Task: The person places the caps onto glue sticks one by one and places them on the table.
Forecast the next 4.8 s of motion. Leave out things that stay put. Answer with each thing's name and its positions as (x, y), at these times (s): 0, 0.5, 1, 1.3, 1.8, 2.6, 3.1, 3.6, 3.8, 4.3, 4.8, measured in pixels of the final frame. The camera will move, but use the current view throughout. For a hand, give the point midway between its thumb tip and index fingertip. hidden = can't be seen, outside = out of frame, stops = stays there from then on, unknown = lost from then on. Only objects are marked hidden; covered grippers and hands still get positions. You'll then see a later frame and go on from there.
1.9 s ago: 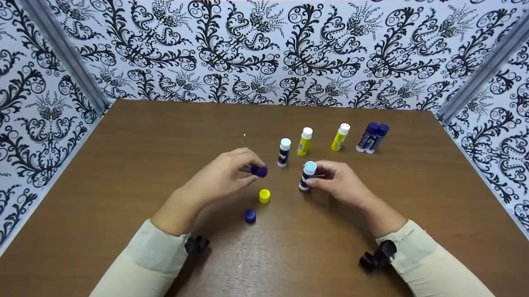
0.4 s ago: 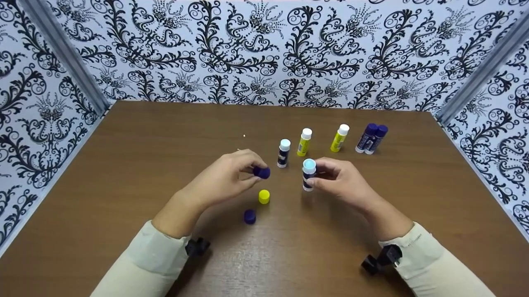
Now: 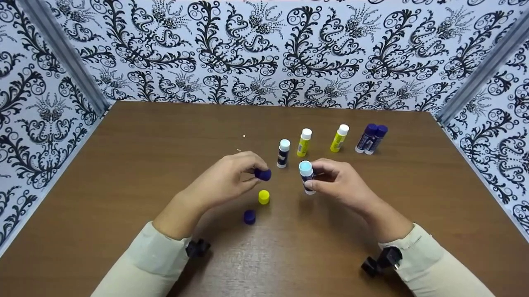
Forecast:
dark blue glue stick: (308, 178) (307, 181) (305, 184) (304, 186) (301, 189) (301, 192) stops
dark blue cap: (263, 174) (266, 175) (269, 178) (271, 179) (274, 181) (279, 185) (279, 187) (281, 189) stops
left hand: (265, 180) (267, 181) (269, 183) (271, 184) (273, 187) (279, 192) (280, 194) (282, 196) (283, 197) stops
right hand: (305, 180) (303, 182) (300, 186) (299, 188) (296, 192) (294, 196) stops

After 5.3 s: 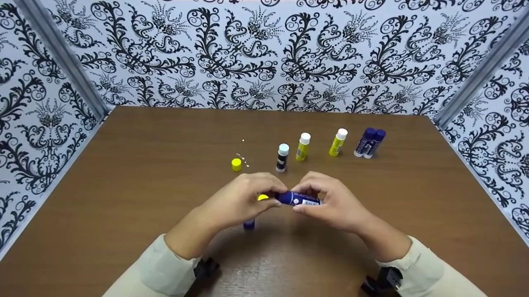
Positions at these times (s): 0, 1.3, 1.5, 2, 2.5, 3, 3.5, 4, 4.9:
dark blue glue stick: (303, 200) (316, 184) (317, 183) (318, 180) (322, 177) (326, 170) (334, 163) (342, 156) (359, 144)
dark blue cap: (284, 197) (298, 177) (300, 174) (300, 172) (306, 167) (316, 158) (327, 149) (337, 141) (359, 125)
left hand: (287, 202) (302, 183) (303, 178) (295, 176) (292, 175) (284, 167) (273, 159) (264, 154) (254, 153)
right hand: (292, 204) (307, 188) (309, 185) (309, 184) (315, 178) (322, 172) (331, 163) (339, 156) (359, 139)

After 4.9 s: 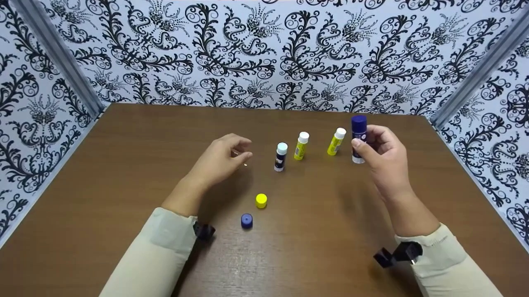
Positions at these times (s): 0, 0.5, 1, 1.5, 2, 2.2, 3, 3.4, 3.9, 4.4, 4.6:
dark blue glue stick: (359, 144) (362, 141) (369, 139) (377, 138) (385, 136) (387, 136) (389, 142) (386, 145) (382, 148) stops
dark blue cap: (359, 125) (366, 122) (373, 120) (382, 120) (392, 122) (395, 123) (398, 130) (394, 133) (389, 136) stops
left hand: (253, 151) (249, 153) (248, 155) (246, 156) (245, 158) (245, 159) (242, 161) (243, 163) stops
right hand: (358, 138) (364, 135) (370, 133) (380, 132) (389, 132) (391, 133) (392, 140) (389, 143) (385, 146) stops

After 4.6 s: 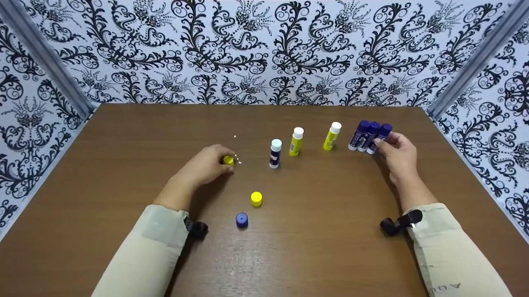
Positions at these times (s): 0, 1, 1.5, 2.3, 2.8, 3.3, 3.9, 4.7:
right hand: (380, 139) (378, 140) (379, 139) (379, 139) (380, 138) (384, 133) (395, 128) (406, 120)

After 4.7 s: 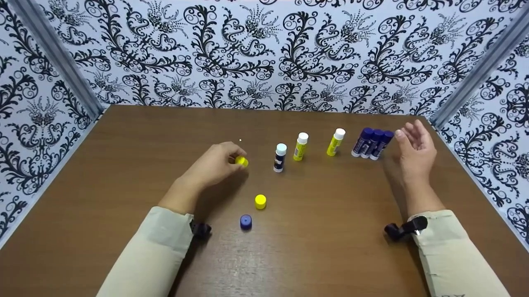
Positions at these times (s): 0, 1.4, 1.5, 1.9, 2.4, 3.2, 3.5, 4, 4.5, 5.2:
yellow cap: (242, 162) (246, 162) (247, 162) (248, 161) (251, 162) (253, 163) (254, 163) (256, 165) (259, 167) (263, 168)
left hand: (246, 165) (250, 167) (250, 166) (252, 166) (255, 166) (257, 167) (258, 167) (260, 169) (263, 170) (267, 172)
right hand: (409, 128) (402, 123) (400, 122) (395, 124) (384, 123) (359, 124) (354, 125) (346, 131) (344, 134) (337, 139)

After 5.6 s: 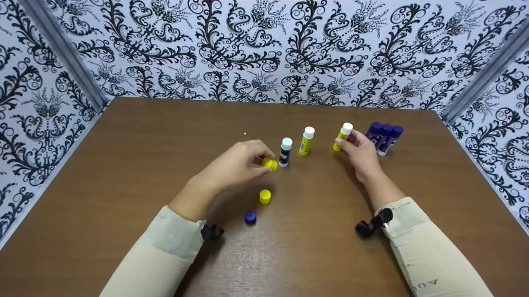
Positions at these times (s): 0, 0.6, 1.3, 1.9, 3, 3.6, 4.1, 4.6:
yellow cap: (269, 164) (271, 166) (273, 166) (274, 167) (279, 160) (280, 153) stops
yellow glue stick: (342, 137) (342, 137) (343, 138) (344, 137) (332, 135) (319, 144) (312, 150) (308, 157)
left hand: (274, 167) (275, 168) (276, 169) (277, 170) (283, 166) (284, 160) stops
right hand: (342, 136) (342, 137) (342, 138) (344, 138) (331, 137) (318, 146) (310, 154) (303, 161)

